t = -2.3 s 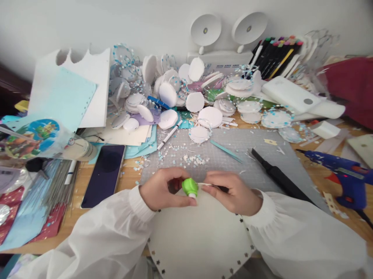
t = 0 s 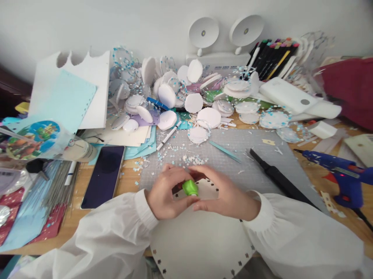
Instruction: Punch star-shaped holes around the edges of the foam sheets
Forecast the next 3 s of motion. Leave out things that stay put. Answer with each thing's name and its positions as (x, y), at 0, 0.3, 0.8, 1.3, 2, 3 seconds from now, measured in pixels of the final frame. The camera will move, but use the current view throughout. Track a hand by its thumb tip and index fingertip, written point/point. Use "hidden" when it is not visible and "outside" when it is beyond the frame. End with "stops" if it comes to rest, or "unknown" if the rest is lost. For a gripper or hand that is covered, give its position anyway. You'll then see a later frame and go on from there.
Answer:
small green craft punch: (190, 188) (191, 190) (191, 188) (190, 185) (184, 170) (188, 177)
left hand: (200, 199)/(193, 190) (199, 200)/(197, 190) (200, 199)/(197, 189) (199, 197)/(195, 184) (181, 160)/(188, 177) (196, 182)/(192, 184)
right hand: (193, 209)/(190, 170) (192, 205)/(190, 182) (192, 206)/(189, 179) (200, 192)/(199, 183) (205, 185)/(208, 190) (204, 180)/(211, 191)

